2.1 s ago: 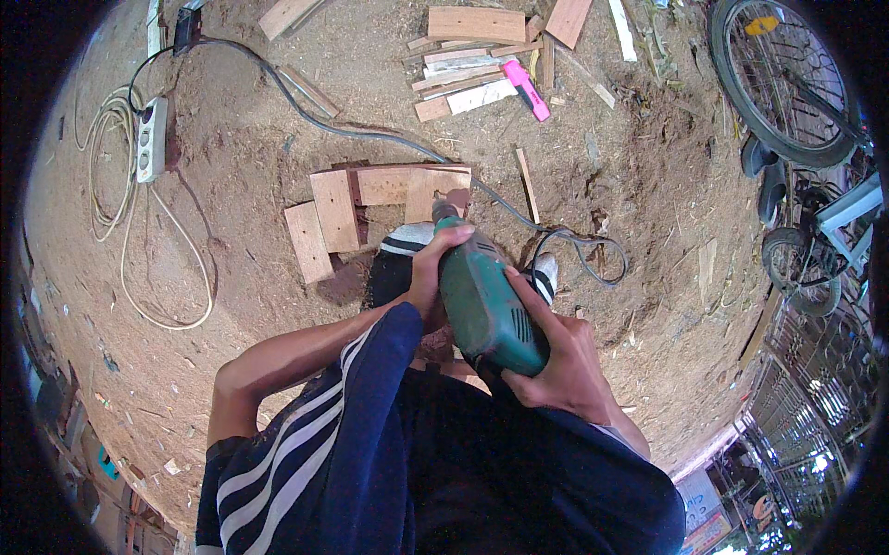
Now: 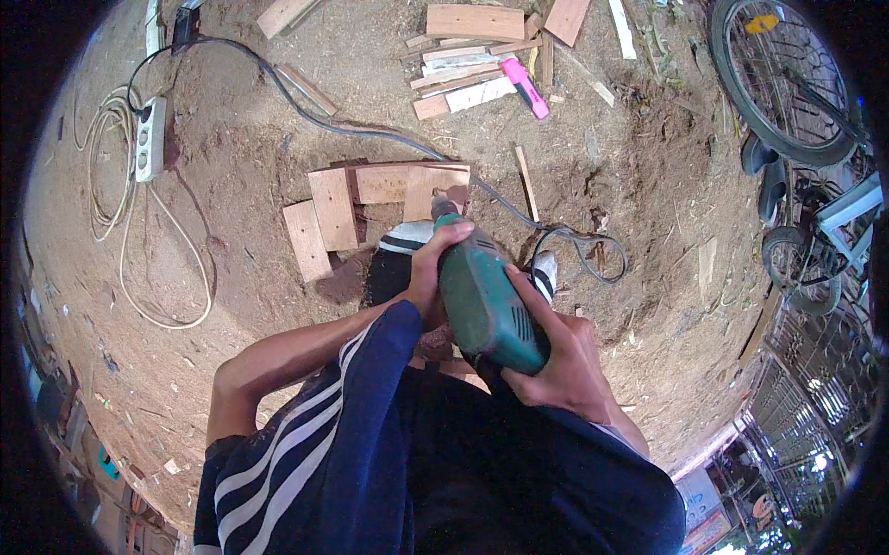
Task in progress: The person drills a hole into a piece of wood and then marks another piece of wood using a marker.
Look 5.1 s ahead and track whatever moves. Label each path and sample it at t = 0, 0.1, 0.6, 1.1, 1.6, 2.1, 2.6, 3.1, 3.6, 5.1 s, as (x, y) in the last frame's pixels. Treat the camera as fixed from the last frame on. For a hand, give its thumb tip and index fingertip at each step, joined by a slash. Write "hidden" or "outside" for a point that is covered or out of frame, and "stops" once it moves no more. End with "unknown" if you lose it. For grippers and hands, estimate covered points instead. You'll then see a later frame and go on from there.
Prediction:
left hand: (463, 219)/(483, 235) (462, 220)/(482, 234) (464, 221)/(486, 234) (462, 219)/(481, 232) (463, 221)/(481, 234) (462, 220)/(479, 231) (463, 219)/(480, 232) (462, 213)/(487, 232) (467, 220)/(481, 229) (458, 222)/(470, 222)

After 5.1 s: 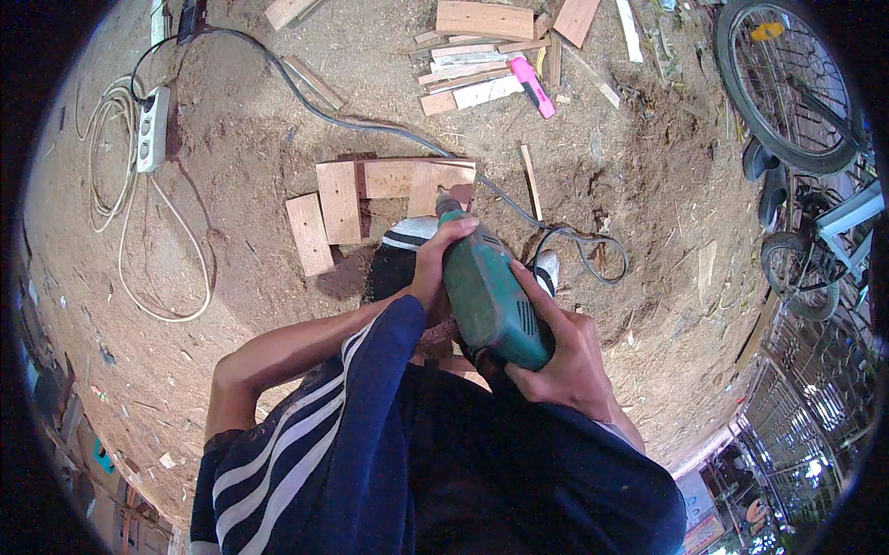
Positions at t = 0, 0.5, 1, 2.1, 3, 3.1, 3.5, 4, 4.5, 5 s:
green electric drill: (490, 294) (492, 293) (491, 294) (521, 288) (544, 259) (559, 260) (637, 229) (640, 189) (627, 189) (608, 164)
short wooden plank with holes: (433, 190) (433, 190) (433, 190) (433, 190) (433, 190) (433, 190) (433, 190) (461, 186) (452, 185) (431, 187)
left hand: (464, 219)/(475, 219) (470, 215)/(488, 231) (470, 215)/(490, 232) (497, 239)/(515, 251) (558, 260)/(559, 224) (579, 263)/(579, 226) (488, 196)/(490, 150) (447, 197)/(456, 156) (427, 174)/(423, 156) (391, 195)/(394, 166)
right hand: (520, 365)/(517, 266) (517, 363)/(520, 264) (515, 363)/(519, 264) (539, 361)/(553, 274) (531, 333)/(580, 248) (533, 333)/(590, 254) (608, 293)/(626, 262) (613, 227)/(662, 203) (601, 234)/(644, 200) (588, 212)/(630, 172)

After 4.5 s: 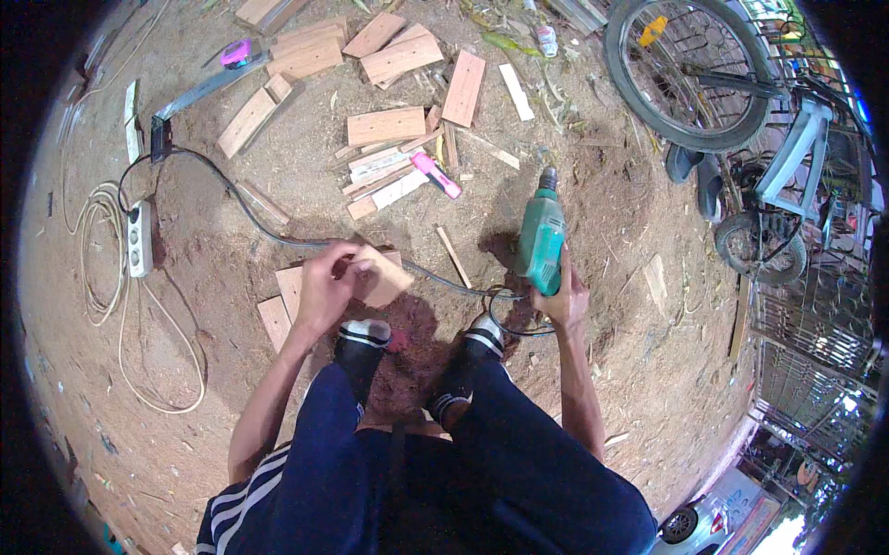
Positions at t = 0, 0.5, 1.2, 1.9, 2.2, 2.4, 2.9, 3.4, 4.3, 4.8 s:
green electric drill: (543, 239) (518, 222) stops
short wooden plank with holes: (378, 276) (363, 281) (365, 283) (329, 280) (324, 293) (324, 299) (319, 306) (271, 266) (383, 299) (381, 301)
thin wooden piece: (453, 257) (453, 257) (453, 257) (454, 242) (409, 267) (399, 270) (374, 289) (429, 263) (448, 271) (426, 292)
long wooden block: (390, 261) (390, 261) (390, 261) (390, 261) (390, 261) (390, 261) (263, 291) (227, 296) (254, 266) (254, 266)
short wooden plank with holes: (290, 289) (290, 289) (290, 289) (290, 289) (290, 289) (290, 289) (229, 316) (215, 326) (238, 309) (238, 309)
left hand: (362, 269)/(356, 255) (338, 292)/(335, 267) (362, 313)/(365, 262) (329, 312)/(315, 241) (334, 317)/(320, 254) (336, 316)/(320, 261) (318, 317)/(314, 274) (279, 289)/(262, 245) (382, 295)/(379, 273) (376, 300)/(376, 292)
right hand: (534, 285)/(564, 243) (516, 268)/(541, 222) (462, 272)/(466, 253) (441, 265)/(447, 248) (400, 279)/(412, 258) (393, 281)/(400, 260) (370, 304)/(366, 289) (426, 279)/(436, 263) (442, 287)/(448, 271) (422, 306)/(432, 299)

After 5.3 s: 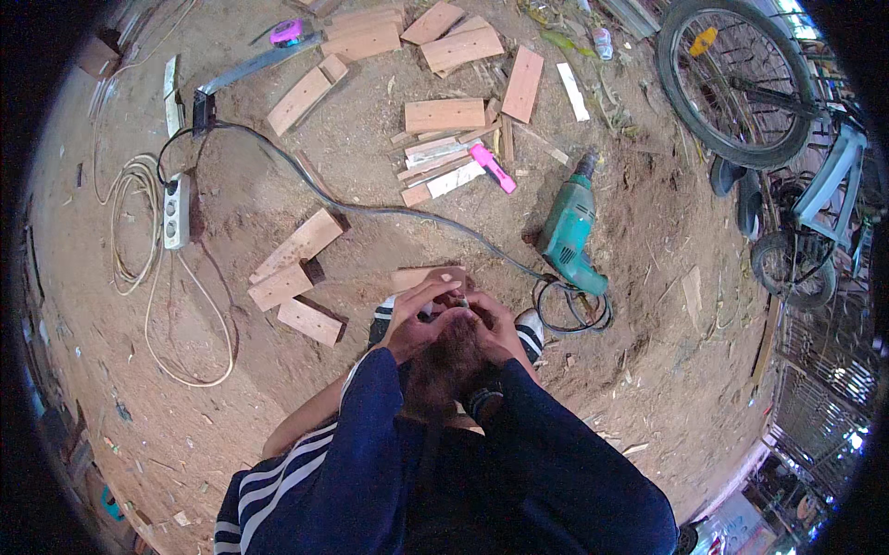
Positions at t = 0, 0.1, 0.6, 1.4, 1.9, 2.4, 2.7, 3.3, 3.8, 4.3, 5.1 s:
thin wooden piece: (463, 301) (460, 300) (455, 319) (461, 320) (454, 325) (452, 323) (447, 320) (447, 321) (451, 321) (448, 319) (418, 308)
left hand: (459, 312)/(458, 282) (458, 311)/(458, 285) (453, 314)/(452, 293) (448, 318)/(447, 299) (446, 362)/(467, 343) (433, 325)/(435, 308) (426, 310)/(425, 294) (423, 310)/(426, 295) (425, 311)/(429, 298) (432, 312)/(443, 298) (422, 301)/(431, 290)
right hand: (464, 312)/(459, 302) (461, 315)/(456, 305) (456, 330)/(452, 312) (462, 330)/(454, 310) (461, 339)/(453, 313) (455, 331)/(451, 304) (452, 329)/(446, 303) (452, 327)/(446, 302) (454, 326)/(448, 300) (455, 323)/(450, 297) (473, 304)/(479, 288)

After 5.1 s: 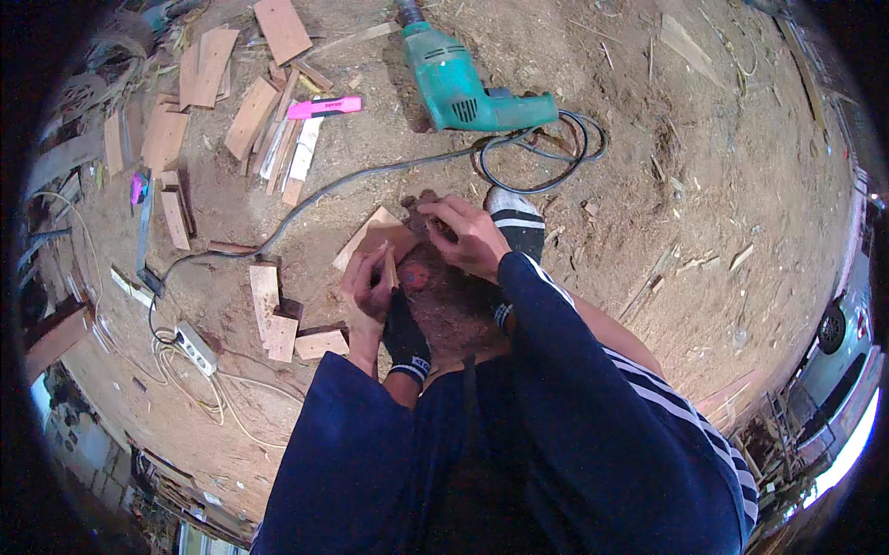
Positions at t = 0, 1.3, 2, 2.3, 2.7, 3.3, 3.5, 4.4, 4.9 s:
thin wooden piece: (390, 268) (407, 261) (404, 264) stops
pink highlighter marker: (325, 107) (385, 139) (425, 164) (401, 180) (428, 217) (424, 238) (421, 239) (418, 239) (424, 246)
pink marker cap: (299, 110) (372, 136) (357, 146) stops
right hand: (433, 227)/(423, 209) (374, 135)/(383, 134) (399, 169)/(400, 155) (390, 195)/(369, 169) (422, 227)/(414, 205) (418, 246)/(408, 225) (417, 246)/(409, 226) (411, 247)/(402, 228) (419, 256)/(412, 236)

